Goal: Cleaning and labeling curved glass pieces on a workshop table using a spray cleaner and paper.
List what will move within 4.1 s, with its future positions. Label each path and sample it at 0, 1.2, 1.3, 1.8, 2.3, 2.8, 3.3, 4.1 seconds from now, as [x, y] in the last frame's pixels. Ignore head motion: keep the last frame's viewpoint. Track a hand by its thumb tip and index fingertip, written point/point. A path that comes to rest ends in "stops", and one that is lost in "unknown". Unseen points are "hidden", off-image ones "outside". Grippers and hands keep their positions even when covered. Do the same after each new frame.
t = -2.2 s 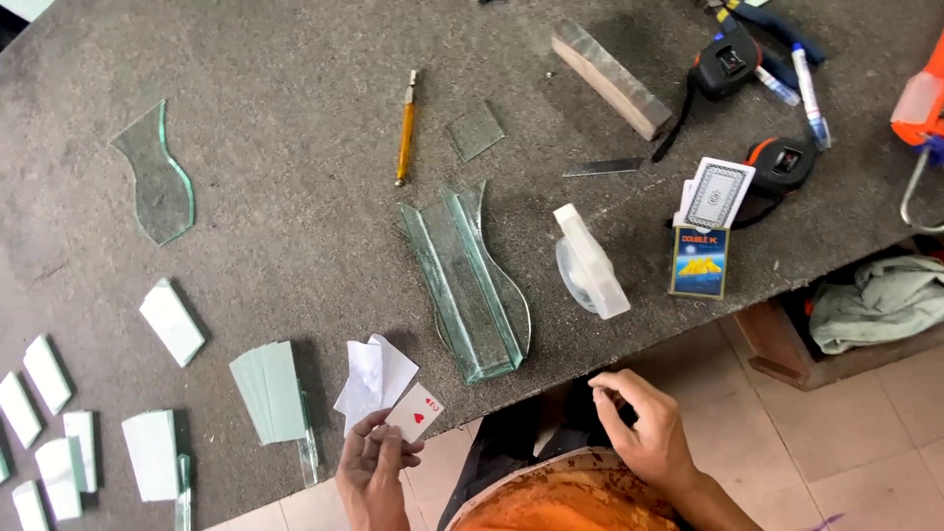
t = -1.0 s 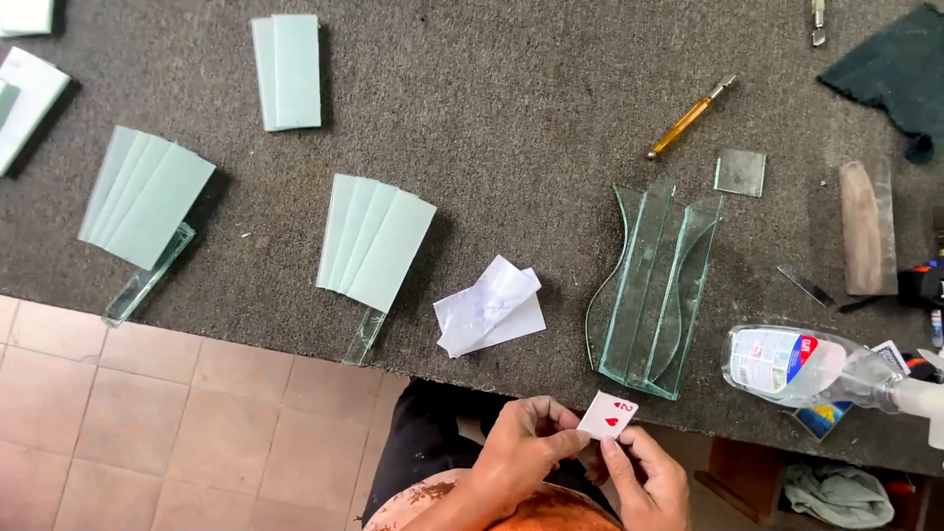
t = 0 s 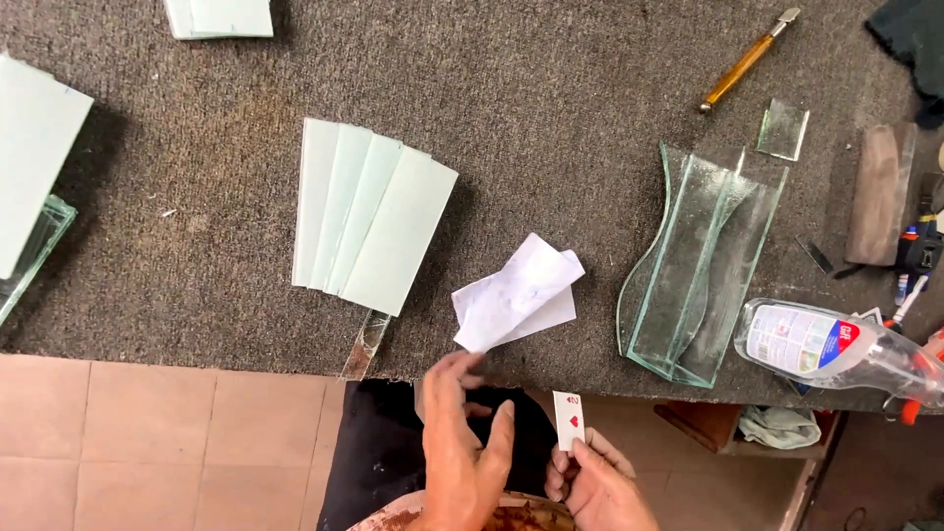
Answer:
cut two-of-hearts playing card: [569, 420] [563, 321] [572, 320] [543, 327] [538, 365] [586, 396] [539, 337] [576, 473]
folded white paper: [518, 294] [547, 300] [545, 301] [514, 304] [538, 297] [525, 284] [516, 284] [522, 311]
left hand: [506, 405]/[483, 357] [497, 332]/[495, 319] [500, 337]/[500, 329] [487, 327]/[494, 325] [538, 318]/[542, 294] [519, 295]/[502, 266] [510, 301]/[493, 298] [498, 331]/[493, 314]
right hand: [575, 445]/[567, 435] [570, 334]/[562, 317] [577, 339]/[572, 319] [561, 357]/[544, 335] [552, 393]/[555, 389] [593, 414]/[593, 385] [545, 373]/[536, 354] [581, 484]/[576, 464]

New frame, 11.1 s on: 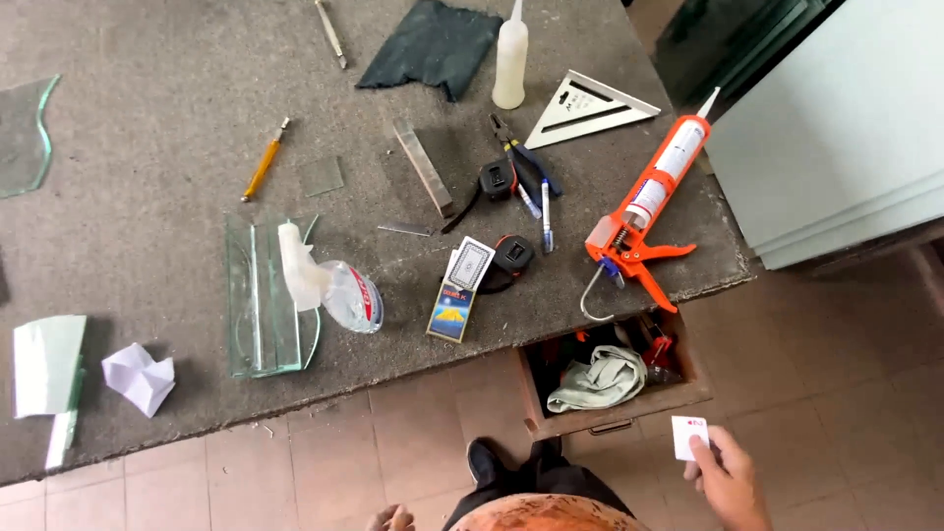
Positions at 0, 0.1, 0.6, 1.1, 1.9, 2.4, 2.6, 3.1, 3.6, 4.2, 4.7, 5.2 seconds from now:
cut two-of-hearts playing card: [690, 438] [653, 440] [492, 439] [386, 228] stops
blue playing card box: [451, 311] [451, 311] [451, 311] [454, 315] [491, 391] [498, 414] [498, 422] [492, 424] [545, 418] [598, 412] hidden hidden
left hand: [406, 492]/[408, 509] [437, 493]/[430, 487] [500, 440]/[505, 429] [471, 313]/[405, 295] [503, 404]/[465, 377] [510, 448]/[475, 406] [513, 461]/[476, 416] [506, 460]/[474, 415] [352, 422]/[310, 416] [449, 518]/[417, 483] [425, 522]/[392, 500] outside
right hand: [697, 440]/[687, 454] [661, 448]/[646, 448] [520, 463]/[514, 427] [474, 270]/[471, 247] [510, 360]/[498, 328] [515, 405]/[506, 391] [517, 415]/[507, 400] [509, 424]/[501, 407] [362, 417]/[346, 400] [622, 424]/[631, 407] [657, 346]/[665, 319] [638, 298]/[652, 257]

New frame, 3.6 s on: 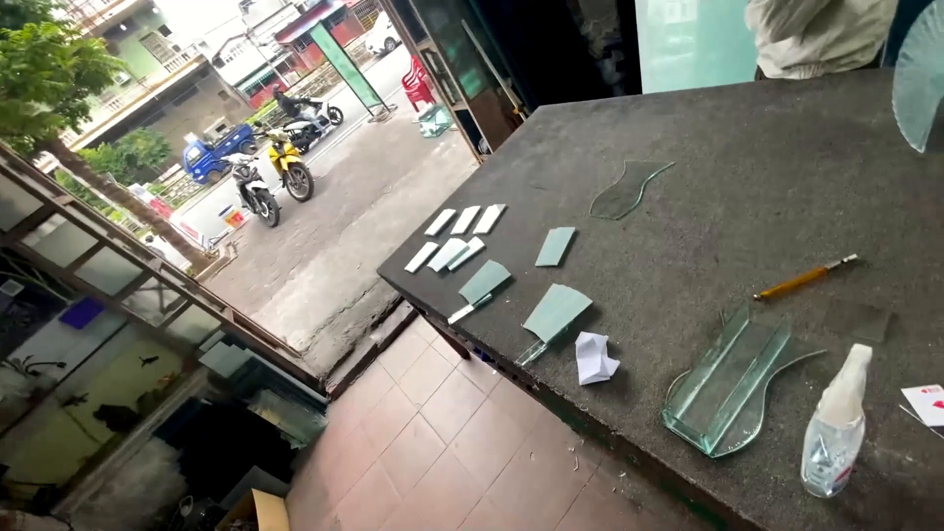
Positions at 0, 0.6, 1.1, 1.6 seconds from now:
left hand: [710, 505]/[682, 463] outside outside outside
right hand: [735, 511]/[728, 483] outside outside outside

